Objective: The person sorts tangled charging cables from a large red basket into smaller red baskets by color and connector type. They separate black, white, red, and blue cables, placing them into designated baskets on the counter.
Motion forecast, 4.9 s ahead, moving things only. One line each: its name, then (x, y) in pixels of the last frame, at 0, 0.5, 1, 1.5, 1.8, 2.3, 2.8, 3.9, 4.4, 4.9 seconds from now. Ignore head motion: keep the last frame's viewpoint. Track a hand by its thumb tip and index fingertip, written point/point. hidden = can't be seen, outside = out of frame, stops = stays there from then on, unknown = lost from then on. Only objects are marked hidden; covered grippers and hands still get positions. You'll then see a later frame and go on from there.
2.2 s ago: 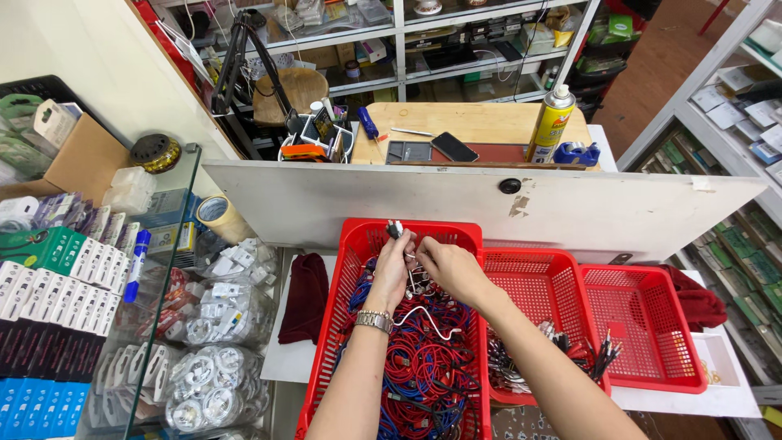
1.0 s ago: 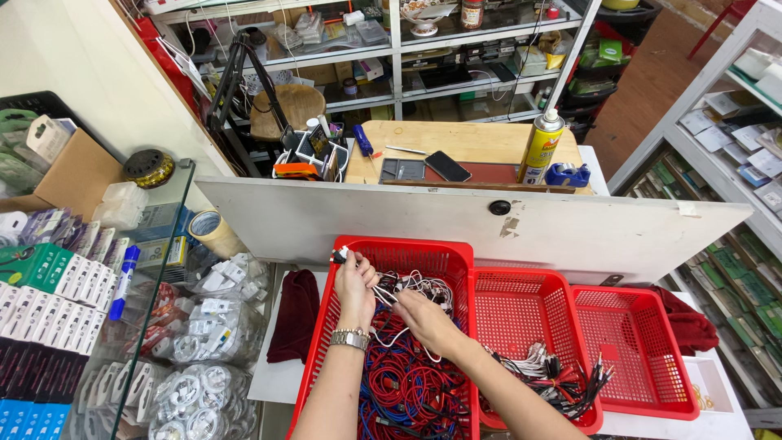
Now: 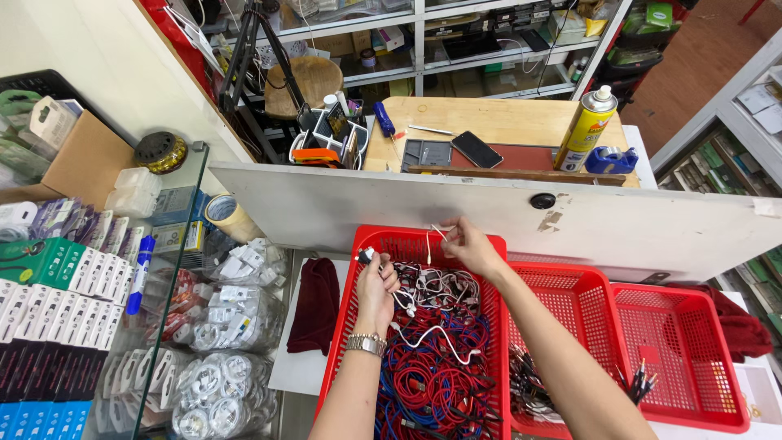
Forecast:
bundle of short white and black cables: (385, 275) (410, 266) (399, 270) (364, 288) (390, 282) (411, 270) (401, 282) (393, 288) (397, 290) (407, 288)
short white cable: (431, 238) (429, 272) hidden hidden hidden hidden hidden hidden hidden hidden
short white cable: hidden hidden hidden hidden (422, 244) (428, 268) hidden hidden hidden hidden
left hand: (377, 253)/(391, 259) (397, 245)/(417, 238) (391, 247)/(404, 259) (364, 266)/(374, 267) (391, 265)/(404, 264) (400, 251)/(417, 243) (388, 258)/(400, 261) (389, 265)/(402, 265) (393, 267)/(407, 268) (406, 267)/(418, 268)
right hand: (444, 242)/(441, 230) (459, 300)/(440, 279) (464, 303)/(455, 286) (446, 281)/(444, 278) (446, 244)/(435, 242) (460, 297)/(444, 286) (458, 302)/(449, 298) (461, 269)/(453, 272) (456, 298)/(461, 289) (459, 247)/(459, 256)

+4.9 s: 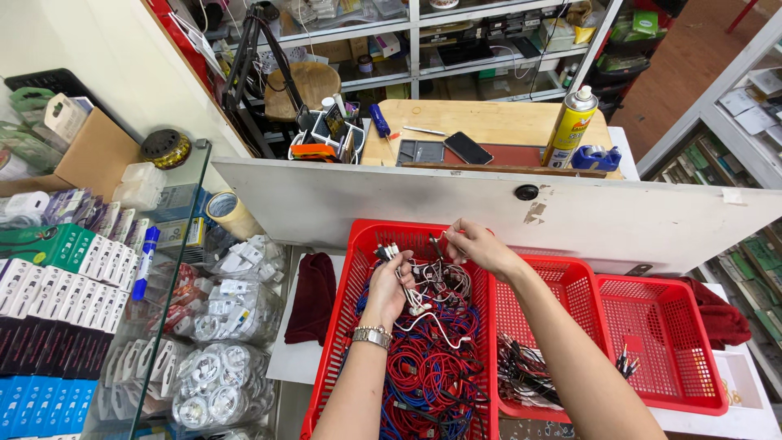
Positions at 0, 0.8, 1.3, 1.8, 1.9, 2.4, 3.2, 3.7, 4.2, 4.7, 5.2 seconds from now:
bundle of short white and black cables: (401, 274) (405, 266) (357, 266) (381, 270) (395, 271) (412, 261) (334, 249) (380, 258) (394, 266) (405, 253) (413, 256)
short white cable: hidden hidden hidden (435, 247) (444, 250) (428, 281) hidden hidden hidden hidden hidden
short white cable: hidden hidden hidden hidden hidden hidden hidden hidden (422, 211) (429, 227) (429, 263)
left hand: (400, 254)/(412, 255) (394, 245)/(405, 252) (346, 244)/(358, 253) (374, 250)/(384, 254) (389, 251)/(402, 254) (403, 241)/(420, 240) (320, 232)/(335, 229) (370, 239)/(382, 243) (384, 244)/(399, 244) (395, 230)/(413, 225) (395, 231)/(410, 235)
right hand: (450, 234)/(450, 243) (435, 284)/(433, 282) (433, 270)/(425, 267) (439, 241)/(437, 231) (444, 239)/(439, 229) (450, 310)/(437, 295) (443, 341)/(438, 332) (442, 284)/(432, 279) (441, 220)/(431, 201) (452, 244)/(444, 231) (450, 275)/(439, 266)

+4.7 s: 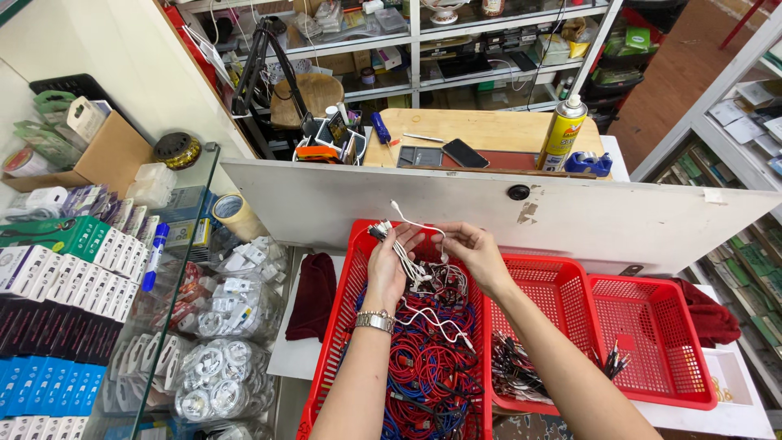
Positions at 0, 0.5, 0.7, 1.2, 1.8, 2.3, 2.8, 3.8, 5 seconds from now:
bundle of short white and black cables: (400, 252) (407, 254) (413, 257) (424, 259) (410, 267) (384, 269) (370, 271) (352, 250) (381, 263)
short white cable: (423, 226) (423, 261) hidden hidden hidden hidden hidden hidden hidden
left hand: (391, 229)/(408, 225) (391, 230)/(405, 234) (410, 231)/(423, 245) (424, 240)/(432, 253) (414, 244)/(420, 258) (383, 245)/(388, 257) (367, 248)/(372, 257) (351, 226)/(367, 229) (380, 236)/(393, 242)
right hand: (444, 241)/(436, 229) (442, 272)/(432, 263) (440, 250)/(434, 237) (428, 238)/(423, 235) (431, 230)/(426, 222) (416, 286)/(418, 277) (416, 269)/(419, 266) (447, 317)/(439, 313) (442, 236)/(440, 241)

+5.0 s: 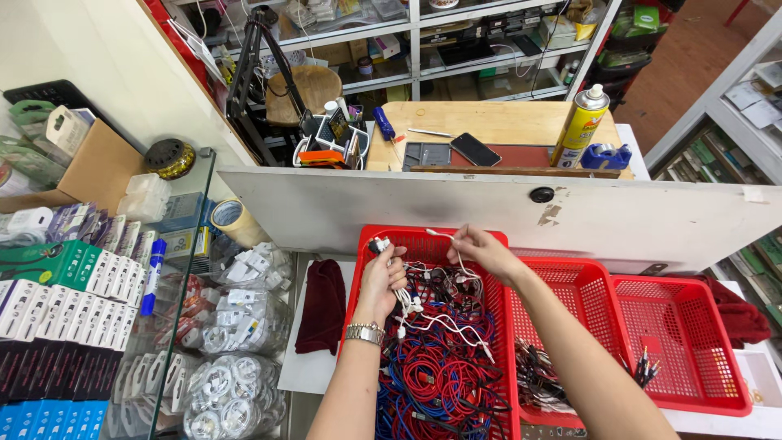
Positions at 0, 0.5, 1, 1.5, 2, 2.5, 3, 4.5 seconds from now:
bundle of short white and black cables: (393, 273) (432, 263) (403, 250) (411, 260) (375, 268) (342, 268) (388, 271) (377, 269)
short white cable: (452, 242) (439, 266) hidden hidden hidden hidden hidden hidden
left hand: (391, 244)/(405, 251) (436, 238)/(445, 247) (391, 217)/(403, 231) (392, 227)/(403, 238) (352, 238)/(367, 246) (320, 247)/(336, 252) (379, 247)/(392, 257) (364, 241)/(379, 250)
right hand: (457, 242)/(454, 247) (446, 267)/(451, 266) (472, 291)/(457, 277) (430, 295)/(421, 300) (435, 301)/(415, 294) (456, 366)/(463, 357) (460, 288)/(458, 287) (455, 241)/(457, 234)

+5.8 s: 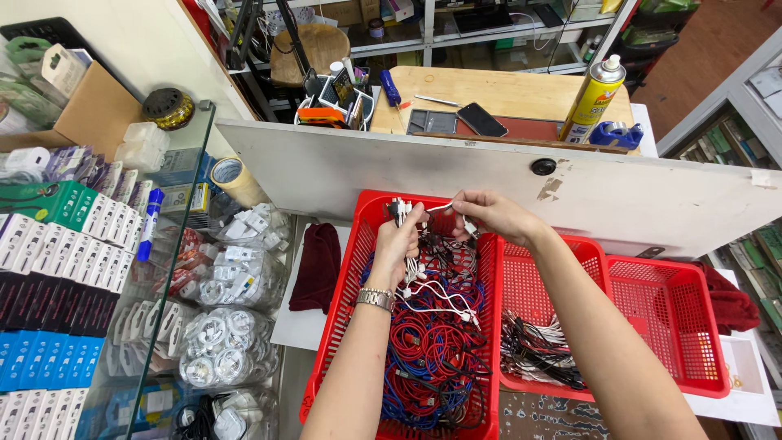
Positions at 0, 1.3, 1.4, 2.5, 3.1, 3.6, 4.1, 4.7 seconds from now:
bundle of short white and black cables: (406, 238) (400, 244) (400, 240) (356, 234) (366, 235) (368, 236) (415, 230) (398, 233)
short black cable: hidden (445, 201) (431, 213) hidden hidden hidden hidden hidden
left hand: (418, 209)/(421, 224) (412, 228)/(418, 235) (399, 222)/(413, 227) (338, 201)/(353, 210) (355, 212)/(368, 222) (359, 211)/(371, 222) (411, 211)/(430, 214) (393, 221)/(407, 225)
right hand: (457, 205)/(451, 216) (438, 203)/(427, 205) (435, 212)/(427, 217) (431, 264)/(426, 254) (448, 246)/(449, 241) (449, 220)/(451, 218) (423, 219)/(422, 224) (413, 252)/(407, 234)

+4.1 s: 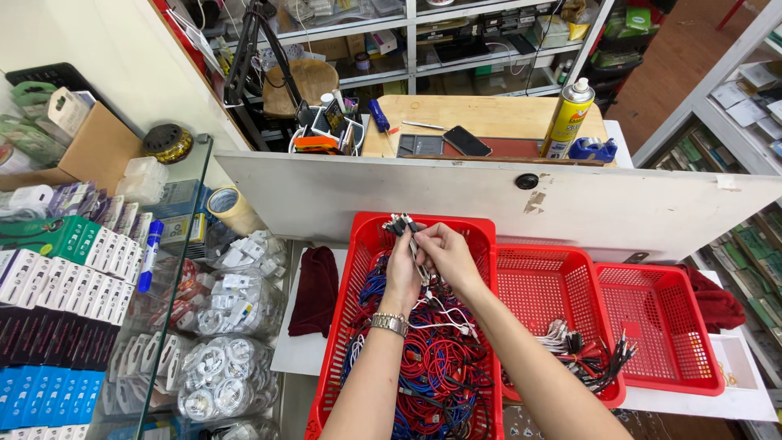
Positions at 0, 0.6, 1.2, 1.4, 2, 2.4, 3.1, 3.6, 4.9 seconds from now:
bundle of short white and black cables: (411, 244) (395, 249) (351, 246) (353, 249) (366, 246) (389, 253) (328, 245) (359, 249) (387, 249)
short black cable: hidden hidden hidden hidden (423, 222) (401, 235) hidden hidden hidden
left hand: (406, 227)/(425, 229) (389, 237)/(403, 241) (339, 226)/(353, 236) (342, 230)/(356, 239) (355, 225)/(368, 234) (377, 229)/(393, 231) (310, 227)/(325, 230) (347, 230)/(360, 237) (377, 225)/(389, 230)
right hand: (418, 234)/(417, 239) (410, 265)/(403, 249) (456, 262)/(453, 257) (450, 268)/(449, 260) (435, 225)/(429, 228) (412, 252)/(413, 254) (453, 323)/(450, 329) (420, 275)/(410, 268) (463, 253)/(438, 243)

